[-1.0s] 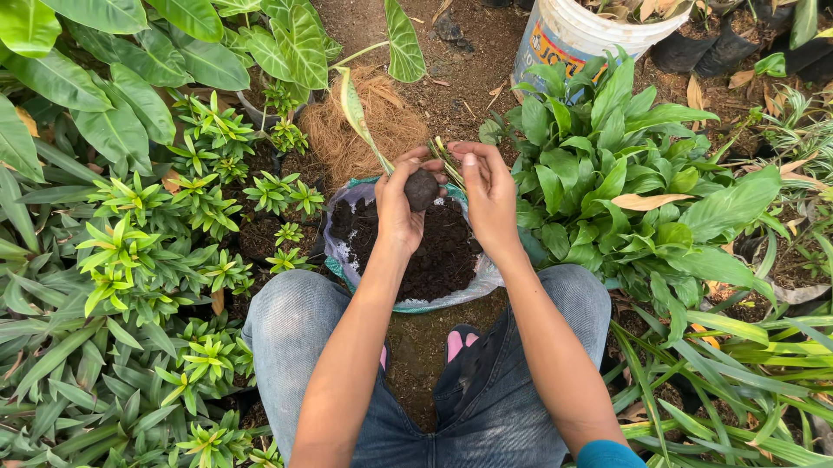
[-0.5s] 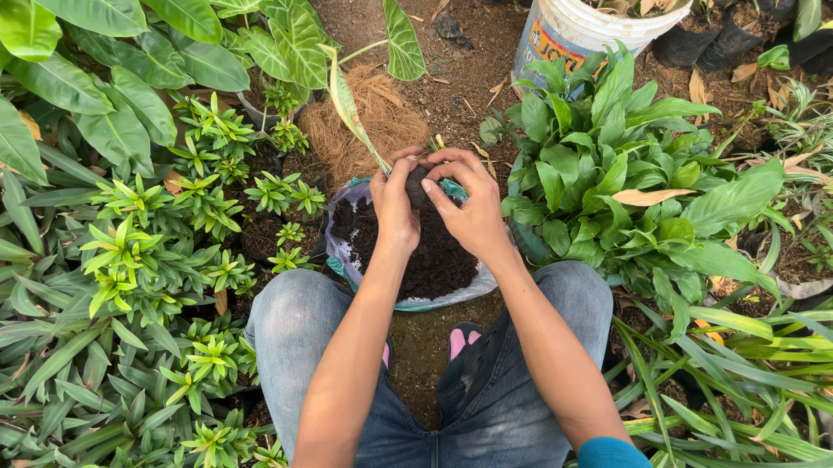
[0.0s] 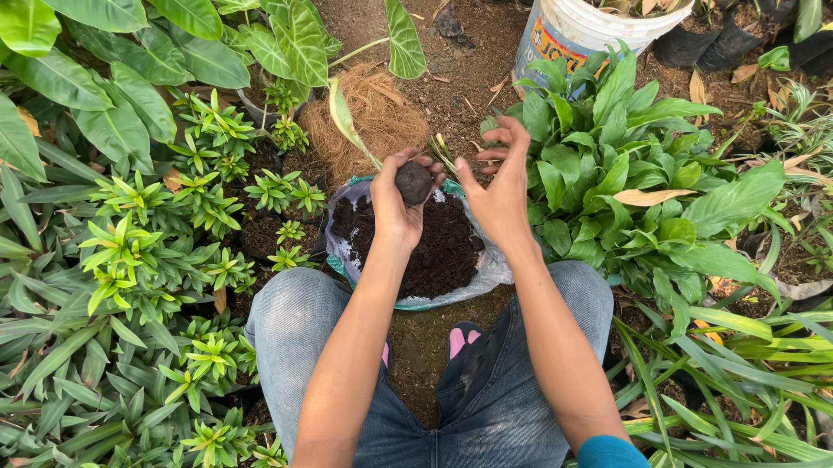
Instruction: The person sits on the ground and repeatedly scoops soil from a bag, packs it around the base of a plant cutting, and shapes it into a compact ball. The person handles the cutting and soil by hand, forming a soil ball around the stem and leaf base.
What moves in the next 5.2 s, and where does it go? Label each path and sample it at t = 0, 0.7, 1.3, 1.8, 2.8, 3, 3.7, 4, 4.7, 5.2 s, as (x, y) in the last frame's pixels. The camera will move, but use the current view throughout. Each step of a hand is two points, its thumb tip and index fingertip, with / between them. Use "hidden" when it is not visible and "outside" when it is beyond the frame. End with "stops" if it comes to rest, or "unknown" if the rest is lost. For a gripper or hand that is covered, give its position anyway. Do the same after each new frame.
snake plant cutting with soil ball: (413, 181) (403, 180) (400, 181) (401, 180) (404, 180) (402, 172) (430, 178) (433, 187) (427, 192) (422, 173)
left hand: (402, 156)/(414, 150) (388, 156)/(404, 158) (382, 158)/(399, 162) (381, 158)/(404, 158) (382, 158)/(405, 165) (381, 149)/(400, 154) (441, 175)/(443, 164) (387, 167)/(376, 141) (404, 180)/(417, 186) (386, 155)/(427, 149)
right hand: (462, 165)/(489, 135) (424, 189)/(431, 179) (458, 170)/(476, 133) (434, 182)/(439, 175) (453, 162)/(468, 147) (447, 171)/(471, 135) (450, 147)/(432, 137) (415, 177)/(409, 183) (411, 185)/(405, 190) (427, 160)/(427, 164)

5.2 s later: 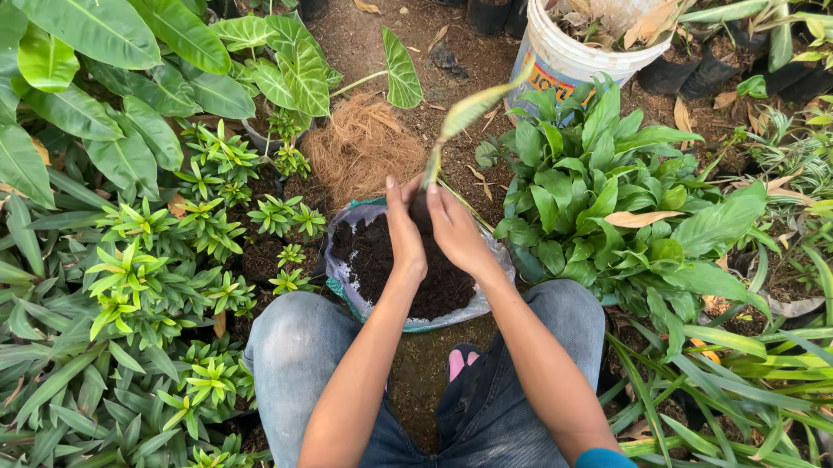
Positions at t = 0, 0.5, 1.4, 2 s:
left hand: (388, 183)/(427, 177) (407, 187)/(419, 164) (403, 194)/(411, 208) (401, 181)/(433, 170)
right hand: (428, 188)/(427, 191) (415, 192)/(430, 179) (406, 205)/(408, 210) (401, 222)/(422, 173)

